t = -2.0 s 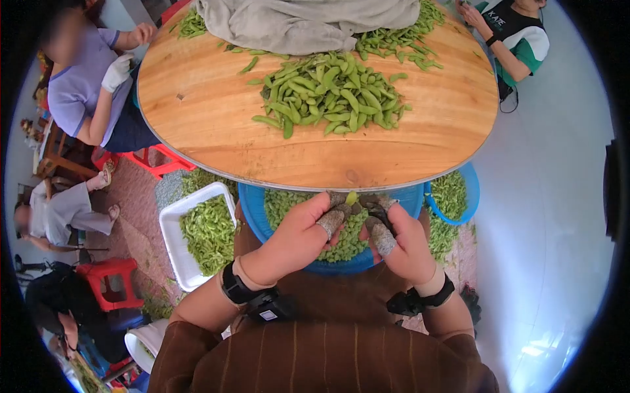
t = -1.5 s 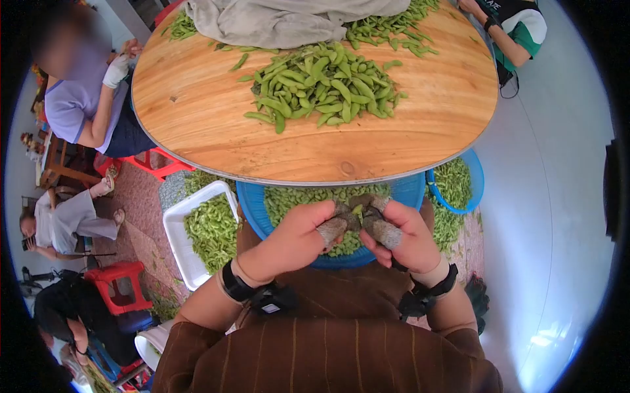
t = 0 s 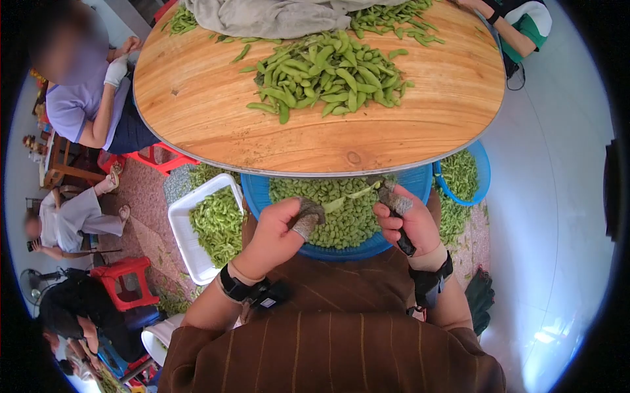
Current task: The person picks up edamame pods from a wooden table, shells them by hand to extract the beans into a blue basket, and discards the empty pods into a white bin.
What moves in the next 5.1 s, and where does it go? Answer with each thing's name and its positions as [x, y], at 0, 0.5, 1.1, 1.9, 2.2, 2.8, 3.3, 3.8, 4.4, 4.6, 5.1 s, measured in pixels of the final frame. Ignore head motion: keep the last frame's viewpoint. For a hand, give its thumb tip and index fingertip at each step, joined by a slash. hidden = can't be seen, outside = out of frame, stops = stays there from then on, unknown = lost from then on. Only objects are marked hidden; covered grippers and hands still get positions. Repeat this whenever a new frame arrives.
small black shelling knife: [401, 232] [376, 223] [358, 218] [368, 215] [374, 227] [407, 138] [394, 97] [376, 215] [362, 205] [375, 233] [377, 246]
green edamame pod: [337, 203] [345, 206] [342, 219] [337, 217] [348, 231] [232, 216] hidden hidden hidden hidden hidden
green edamame pod: hidden hidden hidden hidden hidden hidden hidden [345, 217] [341, 190] [345, 201] [343, 204]
left hand: [315, 223]/[320, 215] [328, 226]/[327, 218] [327, 229]/[332, 225] [329, 221]/[317, 219] [334, 242]/[341, 238] [228, 232]/[229, 216] [250, 235]/[251, 218] [335, 218]/[345, 219] [324, 222]/[332, 213] [318, 215]/[322, 211] [324, 220]/[318, 216]
right hand: [391, 192]/[378, 183] [366, 217]/[363, 209] [358, 227]/[360, 216] [369, 222]/[368, 206] [362, 244]/[369, 233] [389, 141]/[398, 133] [388, 108]/[396, 95] [364, 222]/[358, 198] [357, 215]/[352, 214] [359, 218]/[347, 203] [356, 221]/[349, 217]

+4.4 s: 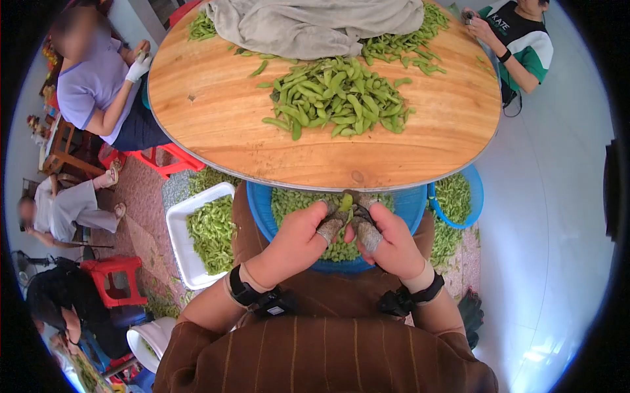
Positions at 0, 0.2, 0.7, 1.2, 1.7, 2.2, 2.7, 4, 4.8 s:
small black shelling knife: [364, 217] [374, 244] [375, 255] [387, 260] [357, 224] [350, 229] [403, 167] [376, 218] [378, 247]
green edamame pod: [345, 203] [348, 214] [346, 217] [346, 229] [342, 235] [336, 234] [244, 225] hidden hidden
left hand: [328, 232]/[335, 224] [323, 225]/[327, 221] [327, 230]/[322, 227] [335, 225]/[345, 232] [328, 242]/[336, 243] [322, 239]/[334, 237] [235, 234]/[240, 211] [339, 224]/[349, 213] [346, 223]/[345, 234]
right hand: [359, 226]/[354, 226] [361, 229]/[350, 216] [357, 232]/[351, 228] [367, 236]/[355, 231] [351, 234]/[358, 220] [349, 238]/[352, 227] [386, 168]/[394, 161] [370, 228]/[361, 218] [368, 234]/[360, 232]

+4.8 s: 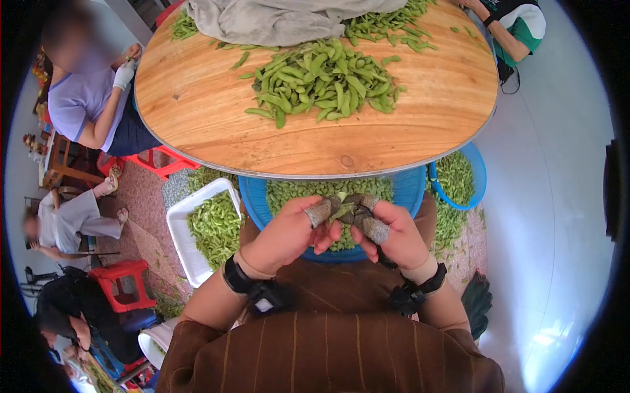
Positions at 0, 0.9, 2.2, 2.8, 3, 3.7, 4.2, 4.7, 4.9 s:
small black shelling knife: [372, 236] [367, 223] [358, 107] [378, 197] [366, 204] [383, 260] [367, 254] [356, 203] [355, 216]
green edamame pod: [342, 207] [343, 237] hidden hidden hidden hidden hidden hidden hidden
green edamame pod: hidden hidden hidden [338, 212] [333, 191] [339, 221] [333, 204] [334, 213] [331, 219]
left hand: [336, 211]/[336, 224] [332, 246]/[333, 249] [305, 238]/[300, 228] [320, 212]/[342, 215] [329, 212]/[335, 204] [325, 242]/[326, 229] [322, 221]/[318, 214] [320, 230]/[323, 233] [314, 225]/[312, 228]
right hand: [361, 222]/[351, 220] [348, 236]/[353, 232] [350, 117]/[361, 109] [355, 204]/[349, 190] [353, 219]/[351, 204] [356, 227]/[342, 219] [350, 217]/[336, 209] [352, 214]/[358, 201] [348, 222]/[360, 214]

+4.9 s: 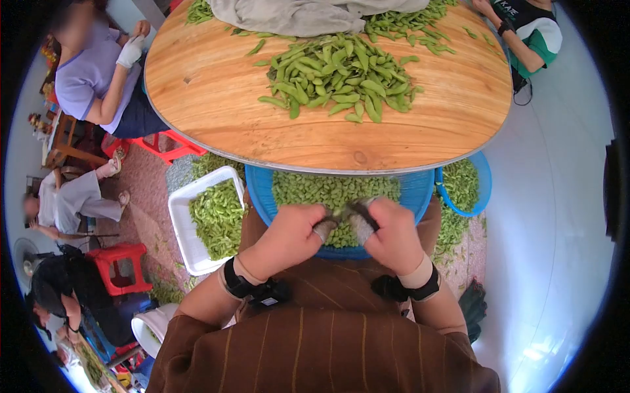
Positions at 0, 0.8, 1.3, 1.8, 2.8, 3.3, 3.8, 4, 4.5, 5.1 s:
small black shelling knife: [364, 214] [384, 118] [391, 186] [379, 201] [370, 240] [382, 244] [372, 208] [371, 215] [378, 205] [393, 193]
green edamame pod: hidden hidden [357, 192] [356, 190] [346, 201] [351, 209] [346, 219] [333, 217] [287, 206] hidden
green edamame pod: hidden hidden [372, 110] [372, 110] [372, 110] [372, 110] [372, 110] [372, 110] [372, 110] [357, 163]
left hand: [322, 220]/[320, 223] [231, 220]/[224, 217] [338, 207]/[341, 187] [334, 213]/[335, 208] [325, 217]/[325, 213] [334, 215]/[340, 224] [328, 237]/[337, 235] [319, 223]/[327, 213] [275, 220]/[285, 203] [329, 204]/[337, 188]
right hand: [357, 220]/[369, 212] [385, 125]/[391, 119] [373, 201]/[373, 187] [374, 213]/[366, 207] [359, 220]/[351, 220] [370, 226]/[360, 212] [366, 223]/[365, 206] [361, 222]/[366, 211] [369, 213]/[374, 203] [373, 176]/[370, 174]

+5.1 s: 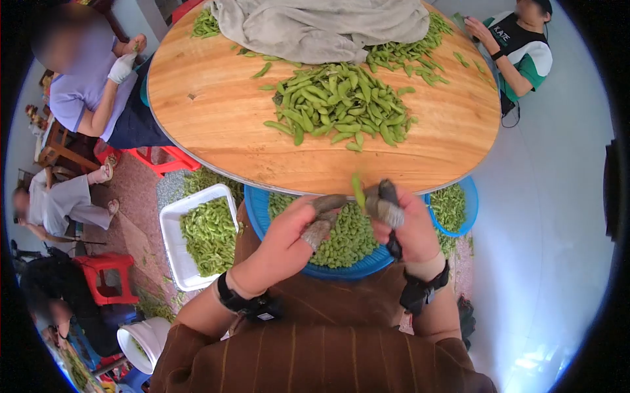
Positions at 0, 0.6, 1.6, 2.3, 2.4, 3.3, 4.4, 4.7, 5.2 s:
small black shelling knife: [391, 218] [374, 233] [372, 264] [384, 276] [382, 275] [366, 265] [362, 261] [368, 272] [354, 238]
green edamame pod: [358, 191] [351, 216] [347, 232] [353, 232] [353, 233] [350, 232] [344, 224] [340, 219] [336, 244]
left hand: [333, 228]/[340, 213] [341, 236]/[351, 219] [330, 244]/[330, 236] [347, 241]/[353, 250] [346, 248]/[350, 258] [332, 243]/[334, 239] [337, 243]/[332, 243] [333, 239]/[330, 240] [329, 250]/[329, 250]
right hand: [374, 203]/[370, 200] [367, 243]/[361, 220] [358, 245]/[349, 239] [371, 246]/[358, 238] [369, 245]/[359, 238] [356, 250]/[346, 237] [351, 254]/[340, 248] [353, 247]/[343, 241] [347, 248]/[354, 235]

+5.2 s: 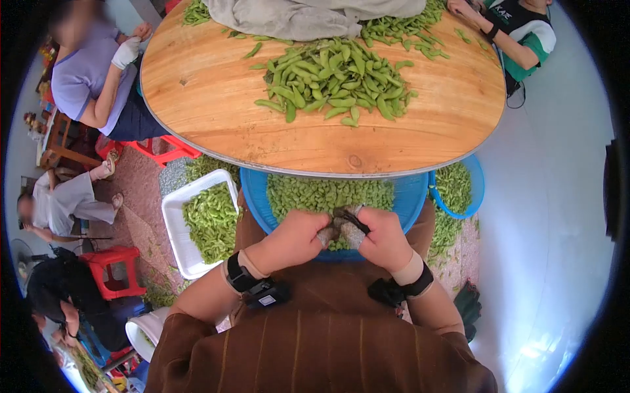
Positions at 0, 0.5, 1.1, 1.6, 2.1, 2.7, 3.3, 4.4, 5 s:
small black shelling knife: [352, 219] [368, 213] [376, 149] [362, 210] [374, 254] [366, 199] [372, 155] [369, 215] [352, 205]
green edamame pod: [334, 225] [285, 222] hidden hidden hidden hidden hidden hidden hidden
green edamame pod: hidden hidden [349, 142] [335, 193] [345, 209] [301, 202] hidden hidden hidden
green edamame pod: hidden hidden hidden hidden hidden hidden [347, 173] [349, 212] [337, 219]
left hand: [326, 232]/[326, 232] [278, 231]/[279, 236] [298, 202]/[304, 197] [311, 210]/[329, 204] [331, 224]/[332, 229] [295, 210]/[298, 214] [295, 211]/[303, 207] [328, 210]/[339, 217] [326, 218]/[333, 228]
right hand: [344, 229]/[352, 216] [360, 218]/[362, 208] [361, 154]/[366, 141] [359, 222]/[350, 207] [358, 229]/[340, 208] [359, 214]/[358, 201] [354, 167]/[355, 158] [357, 223]/[349, 211] [341, 223]/[343, 212]

